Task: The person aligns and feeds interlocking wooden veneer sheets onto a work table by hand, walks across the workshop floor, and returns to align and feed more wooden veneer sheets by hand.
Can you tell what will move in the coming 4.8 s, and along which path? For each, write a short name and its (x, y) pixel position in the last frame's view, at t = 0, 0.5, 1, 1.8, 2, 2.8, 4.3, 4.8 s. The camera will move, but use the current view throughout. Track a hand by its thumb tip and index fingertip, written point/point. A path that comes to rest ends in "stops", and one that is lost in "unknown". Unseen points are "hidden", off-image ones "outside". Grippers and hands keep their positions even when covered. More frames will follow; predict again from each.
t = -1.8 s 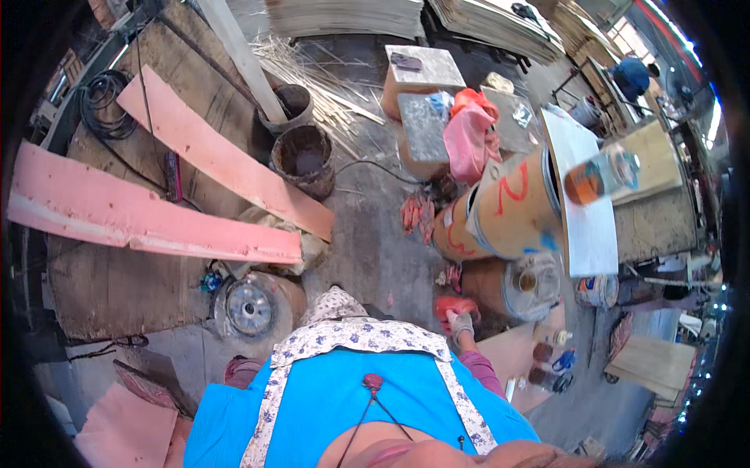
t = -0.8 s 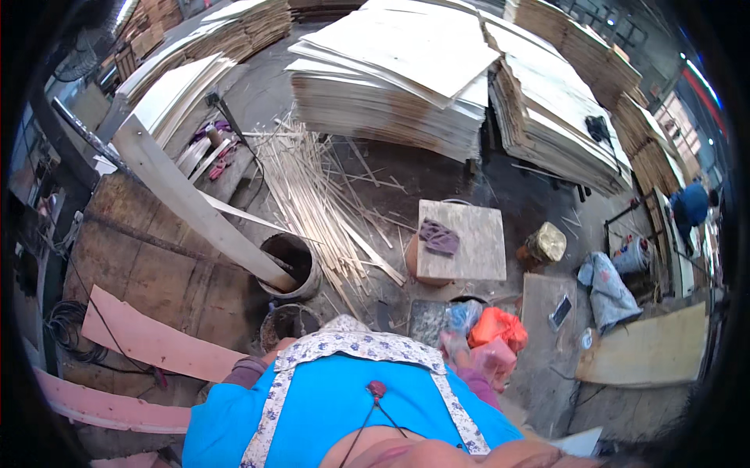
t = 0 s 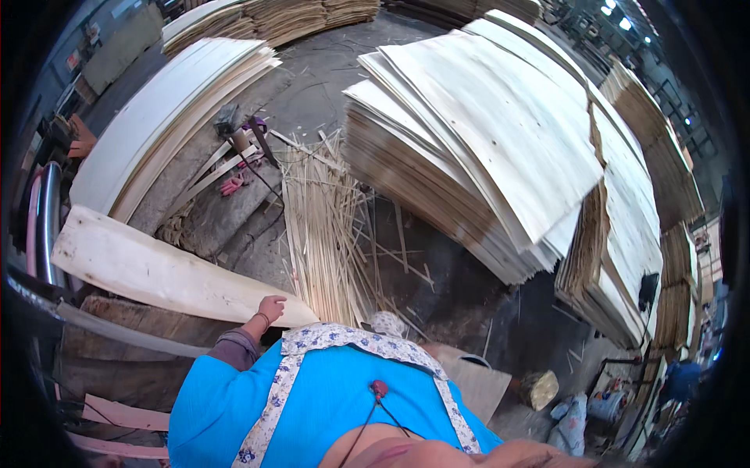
white veneer sheet with two splits: (152, 115) (152, 115) (152, 115) (152, 115) (152, 115) (152, 115) (174, 67) (177, 71)
left hand: (282, 306)/(286, 301) (286, 244)/(290, 242) (277, 86)/(273, 80) (291, 107)/(290, 100) (295, 108)/(292, 103) (251, 88)/(243, 95) (216, 31)/(209, 36) (248, 68)/(245, 74)
right hand: (425, 351)/(424, 351) (440, 208)/(439, 214) (376, 107)/(378, 111) (340, 68)/(343, 70) (352, 73)/(355, 77) (367, 76)/(372, 80) (217, 35)/(222, 41) (194, 52)/(197, 53)

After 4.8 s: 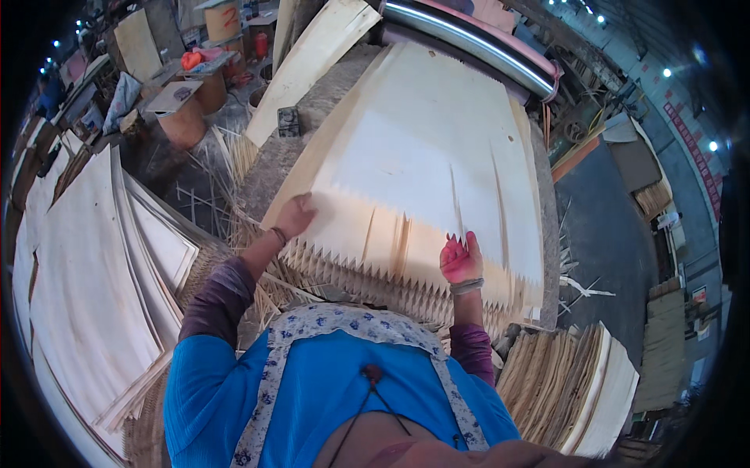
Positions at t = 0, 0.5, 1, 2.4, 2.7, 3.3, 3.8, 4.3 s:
white veneer sheet with two splits: (428, 146) (429, 139) (428, 136) (447, 128) (460, 117) (464, 97) (463, 74) (463, 74)
white veneer sheet with brown streak: (393, 240) (393, 240) (393, 240) (393, 240) (393, 240) (393, 240) (393, 240) (426, 176)
left hand: (313, 210)/(312, 198) (314, 207)/(316, 188) (312, 217)/(312, 197) (308, 211)/(311, 209) (304, 214)/(308, 213) (299, 218)/(303, 214) (305, 215)/(308, 210) (324, 204)/(329, 191)
right hand: (474, 235)/(465, 234) (461, 244)/(453, 245) (453, 241)/(445, 244) (449, 243)/(438, 247) (449, 220)/(437, 228) (441, 177)/(437, 177) (427, 178)/(420, 179) (416, 281)/(393, 284)

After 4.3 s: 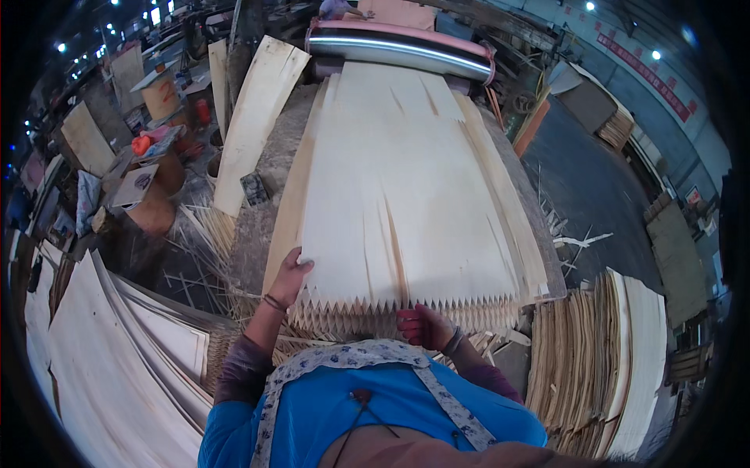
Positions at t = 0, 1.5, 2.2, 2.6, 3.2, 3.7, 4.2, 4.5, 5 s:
white veneer sheet with brown streak: (398, 205) (385, 100) hidden hidden hidden hidden hidden hidden hidden
white veneer sheet with streak and knot: hidden (392, 213) (389, 185) (392, 155) (376, 97) (376, 97) (376, 97) hidden hidden
tan knotty veneer sheet: hidden hidden hidden (370, 276) (370, 276) (403, 196) (393, 161) (392, 139) (392, 99)
left hand: (313, 264)/(314, 250) (300, 288)/(292, 269) (299, 270)/(293, 248) (283, 280)/(278, 268) (320, 295)/(311, 276) (335, 277)/(330, 259) (295, 275)/(292, 261) (297, 285)/(294, 274) (321, 299)/(312, 281)
right hand: (422, 304)/(401, 314) (398, 230)/(387, 229) (420, 285)/(403, 293) (397, 231)/(391, 235) (396, 207)/(388, 206) (432, 305)/(408, 318) (422, 262)/(408, 272) (414, 220)/(408, 229) (416, 193)/(407, 194)

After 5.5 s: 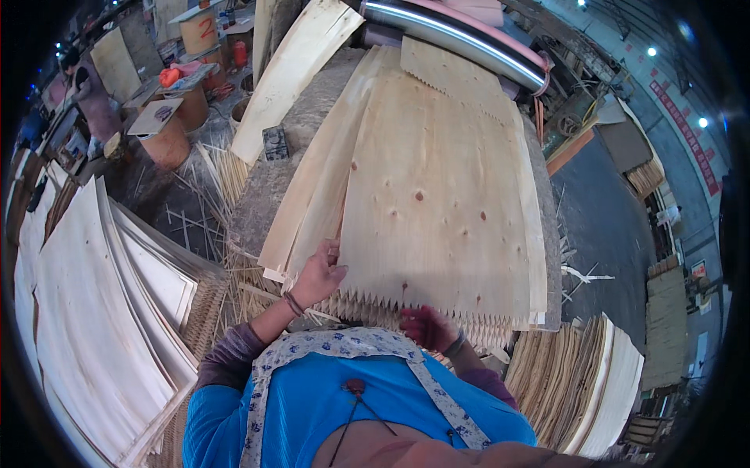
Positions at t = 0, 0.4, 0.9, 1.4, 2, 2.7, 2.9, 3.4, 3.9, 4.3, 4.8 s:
tan knotty veneer sheet: (436, 197) (441, 171) (447, 121) (457, 83) (457, 83) hidden hidden hidden hidden hidden hidden
veneer sheet with reddish streaks: hidden hidden (419, 226) (419, 226) (421, 194) (437, 140) (432, 123) (449, 59) (449, 59) (449, 59) hidden
tan veneer sheet with white patches: hidden hidden hidden hidden hidden (403, 215) (403, 215) (403, 215) (422, 193) (437, 173) (433, 136)
left hand: (343, 266)/(340, 243) (316, 254)/(316, 227) (292, 264)/(291, 246) (294, 266)/(288, 243) (303, 257)/(299, 236) (281, 249)/(280, 232) (280, 263)/(279, 248) (309, 272)/(302, 249) (322, 257)/(324, 232) (293, 242)/(293, 223) (296, 248)/(294, 232)
right hand: (430, 306)/(405, 311) (437, 285)/(425, 290) (432, 199)/(428, 199) (432, 207)/(423, 202) (426, 305)/(405, 299) (416, 235)/(407, 237) (424, 184)/(418, 186) (418, 205)/(411, 203) (415, 315)/(390, 321) (423, 285)/(405, 288) (429, 203)/(420, 205)

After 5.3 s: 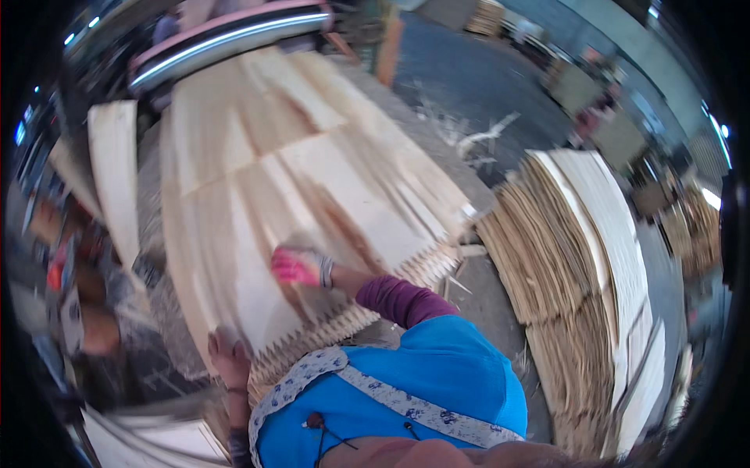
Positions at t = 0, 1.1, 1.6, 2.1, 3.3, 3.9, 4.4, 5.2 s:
pale veneer sheet with brown stripes: (316, 228) (269, 176) (240, 136) (225, 100) hidden hidden hidden hidden
split veneer sheet with brown streaks: hidden (294, 311) (294, 311) (268, 230) (215, 163) (113, 194) (113, 194) hidden
tan veneer sheet with dark knots: hidden hidden hidden hidden (217, 293) (217, 293) (182, 292) (219, 149)
left hand: (237, 346)/(219, 329) (208, 348)/(196, 335) (225, 357)/(215, 347) (230, 346)/(211, 331) (230, 357)/(218, 348) (253, 340)/(230, 325) (235, 327)/(221, 305) (240, 352)/(221, 340)
right hand: (285, 249)/(278, 254) (308, 257)/(304, 269) (275, 167)/(270, 174) (328, 271)/(314, 280) (267, 184)/(266, 189) (322, 259)/(307, 262) (353, 296)/(337, 318) (279, 172)/(276, 178)

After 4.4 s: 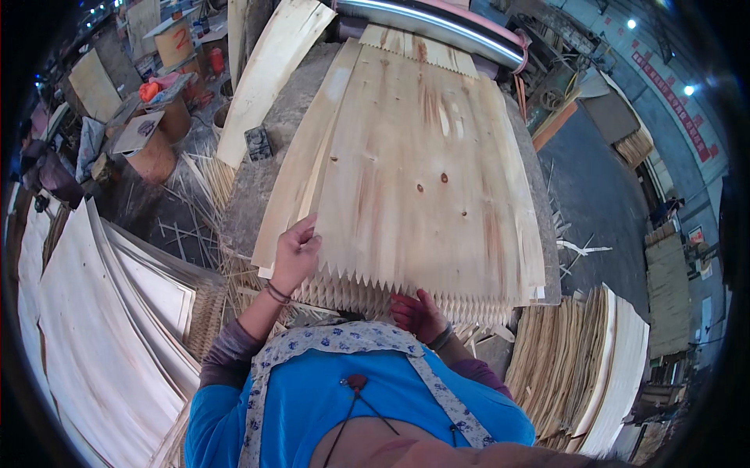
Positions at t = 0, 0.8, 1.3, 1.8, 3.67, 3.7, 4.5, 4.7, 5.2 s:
tan veneer sheet with dark knots: (416, 170) (415, 103) (415, 53) (415, 53) hidden hidden hidden hidden hidden
tan knotty veneer sheet: hidden (392, 231) (410, 194) (412, 172) (421, 42) (421, 42) hidden hidden hidden
tan knotty veneer sheet: hidden hidden hidden hidden (385, 141) (385, 139) (420, 93) (415, 65) (415, 65)
tan knotty veneer sheet: hidden hidden hidden hidden hidden hidden (400, 213) (400, 213) (419, 182)
left hand: (319, 242)/(321, 217) (295, 265)/(286, 244) (312, 260)/(308, 235) (308, 245)/(307, 220) (306, 250)/(307, 227) (302, 251)/(302, 229) (307, 267)/(298, 246) (312, 268)/(304, 246) (332, 252)/(332, 229)
right hand: (424, 289)/(397, 297) (425, 155)/(419, 158) (412, 252)/(398, 247) (430, 276)/(409, 282) (425, 284)/(407, 293) (426, 282)/(408, 289) (424, 164)/(417, 165) (414, 200)/(405, 200) (421, 295)/(396, 306)

